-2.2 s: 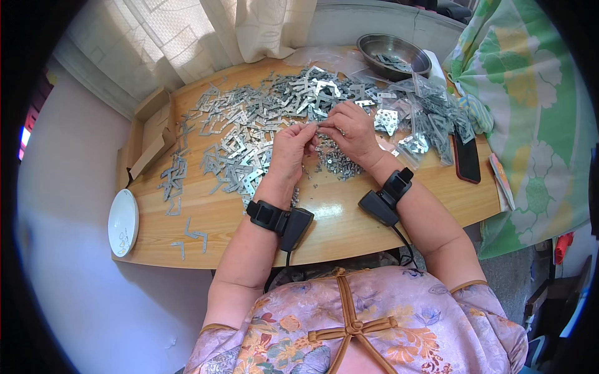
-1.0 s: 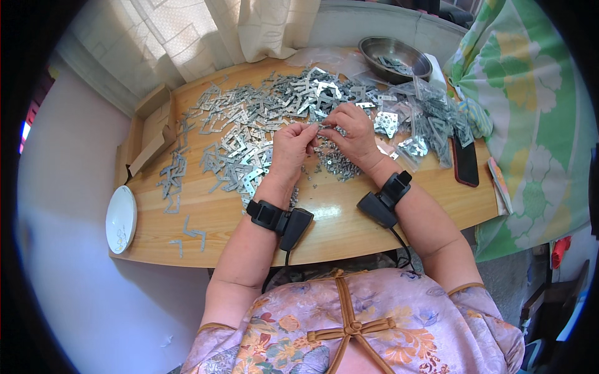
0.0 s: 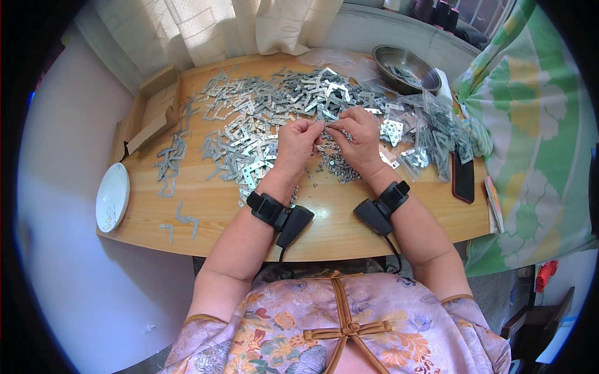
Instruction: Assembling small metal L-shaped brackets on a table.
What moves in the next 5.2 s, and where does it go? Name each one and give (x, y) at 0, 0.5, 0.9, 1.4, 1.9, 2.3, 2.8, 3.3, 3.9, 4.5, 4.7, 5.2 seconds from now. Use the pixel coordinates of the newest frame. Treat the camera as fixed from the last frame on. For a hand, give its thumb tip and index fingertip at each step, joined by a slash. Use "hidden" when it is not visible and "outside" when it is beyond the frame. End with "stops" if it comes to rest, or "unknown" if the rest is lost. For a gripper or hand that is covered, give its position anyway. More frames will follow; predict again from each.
small metal L-shaped bracket: (324, 124) (324, 123) (325, 123) (325, 122) (326, 120) (325, 118) (334, 117) (315, 118) (314, 117) (314, 117) (314, 117) (320, 122)
right hand: (331, 132)/(336, 126) (330, 130)/(336, 126) (332, 129)/(337, 125) (332, 128)/(337, 124) (335, 125)/(336, 127) (329, 127)/(332, 129) (340, 117)/(334, 127) (336, 145)/(339, 141) (336, 147)/(339, 141) (337, 139)/(338, 134) (336, 136)/(338, 130) (335, 131)/(340, 127)

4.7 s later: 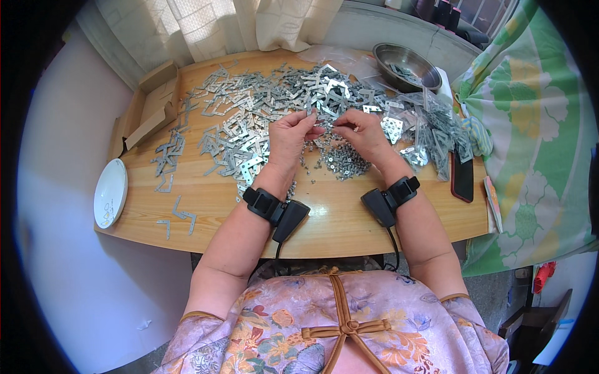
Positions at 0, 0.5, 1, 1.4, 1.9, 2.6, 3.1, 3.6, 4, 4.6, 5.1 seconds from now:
small metal L-shaped bracket: (314, 114) (320, 119) (324, 121) (327, 122) (329, 120) (343, 113) (331, 114) (327, 118) (335, 116) (332, 115) hidden
left hand: (315, 114)/(318, 114) (318, 117)/(319, 118) (320, 118)/(322, 119) (323, 121)/(324, 119) (326, 122)/(329, 122) (339, 127)/(340, 118) (320, 117)/(323, 119) (321, 118)/(322, 119) (332, 123)/(332, 122) (324, 119)/(325, 120) (315, 144)/(318, 137)
right hand: (336, 133)/(337, 128) (335, 128)/(340, 124) (334, 130)/(339, 126) (332, 132)/(341, 129) (333, 128)/(339, 124) (341, 111)/(336, 124) (343, 110)/(338, 131) (335, 122)/(340, 120) (340, 115)/(345, 119) (342, 113)/(339, 119) (368, 95)/(359, 99)

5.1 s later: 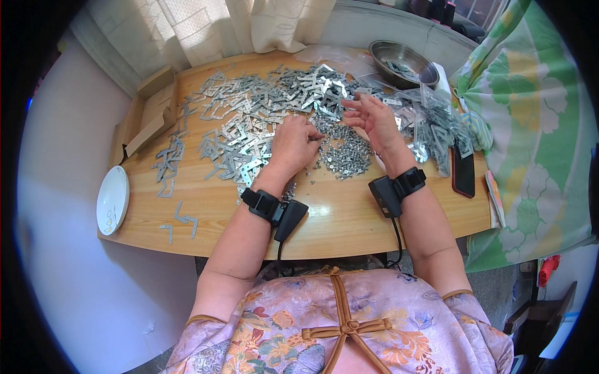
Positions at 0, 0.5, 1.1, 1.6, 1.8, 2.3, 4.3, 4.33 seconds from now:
small metal L-shaped bracket: hidden (314, 118) (321, 126) (327, 124) (326, 122) (320, 119) (325, 123) (325, 122)
left hand: (315, 144)/(317, 136) (319, 119)/(320, 120) (322, 124)/(322, 126) (329, 129)/(329, 129) (324, 123)/(327, 128) (317, 116)/(320, 125) (322, 119)/(324, 132) (322, 119)/(324, 131)
right hand: (366, 93)/(357, 98) (345, 126)/(348, 123) (339, 124)/(340, 121) (333, 122)/(334, 119) (335, 119)/(334, 116) (335, 121)/(336, 117) (333, 130)/(340, 129) (332, 129)/(340, 128)

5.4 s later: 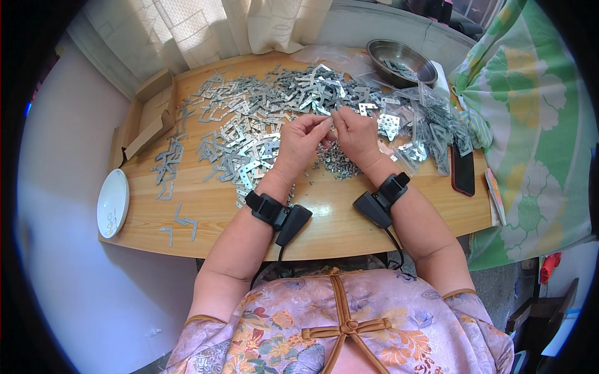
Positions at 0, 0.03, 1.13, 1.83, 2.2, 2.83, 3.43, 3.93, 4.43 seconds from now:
small metal L-shaped bracket: (332, 117) (332, 116) (324, 116) (332, 111) (331, 111) (310, 116) (311, 115) (317, 114) (322, 116)
left hand: (328, 121)/(333, 122) (330, 122)/(334, 121) (319, 115)/(325, 122) (328, 119)/(334, 112) (328, 120)/(332, 113) (313, 114)/(316, 119) (311, 114)/(317, 119) (315, 114)/(321, 120) (318, 114)/(325, 121)
right hand: (332, 116)/(340, 123) (333, 116)/(341, 124) (331, 118)/(337, 116) (336, 111)/(343, 113) (340, 108)/(340, 120) (333, 136)/(338, 133) (336, 117)/(336, 113) (333, 119)/(333, 113) (330, 122)/(335, 117)

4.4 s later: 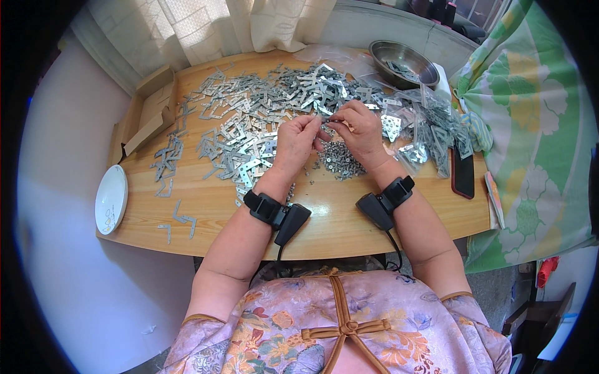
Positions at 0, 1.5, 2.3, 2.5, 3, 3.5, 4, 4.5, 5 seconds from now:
small metal L-shaped bracket: (324, 119) (325, 118) (325, 119) (321, 117) (325, 117) (327, 116) (334, 116) stops
right hand: (332, 124)/(337, 120) (331, 126)/(337, 120) (331, 124)/(336, 120) (330, 124)/(333, 120) (332, 121)/(337, 118) (336, 119)/(339, 118) (337, 113)/(342, 117) (340, 111)/(339, 120) (343, 107)/(336, 124)

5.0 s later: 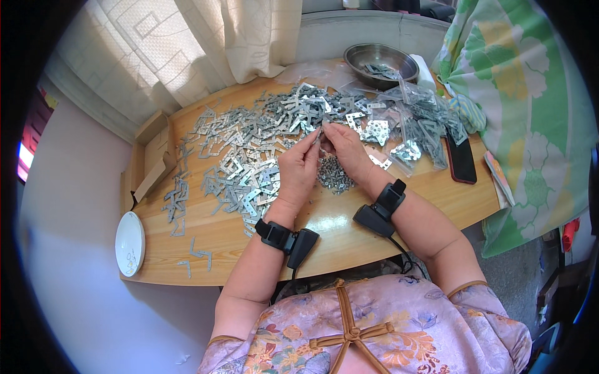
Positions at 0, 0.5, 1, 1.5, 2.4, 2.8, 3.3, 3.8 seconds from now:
small metal L-shaped bracket: (320, 133) (300, 137) (293, 138) (299, 138) (304, 138) (303, 137) (306, 139) (308, 139)
left hand: (318, 145)/(319, 131) (300, 138)/(306, 141) (299, 139)/(300, 136) (299, 141)/(299, 143) (302, 141)/(307, 139) stops
right hand: (326, 123)/(323, 141) (320, 138)/(323, 144) (322, 161)/(325, 155) (323, 160)/(327, 155) (322, 137)/(322, 132) (322, 136)/(318, 131) (317, 142)/(317, 136) (318, 142)/(321, 138)

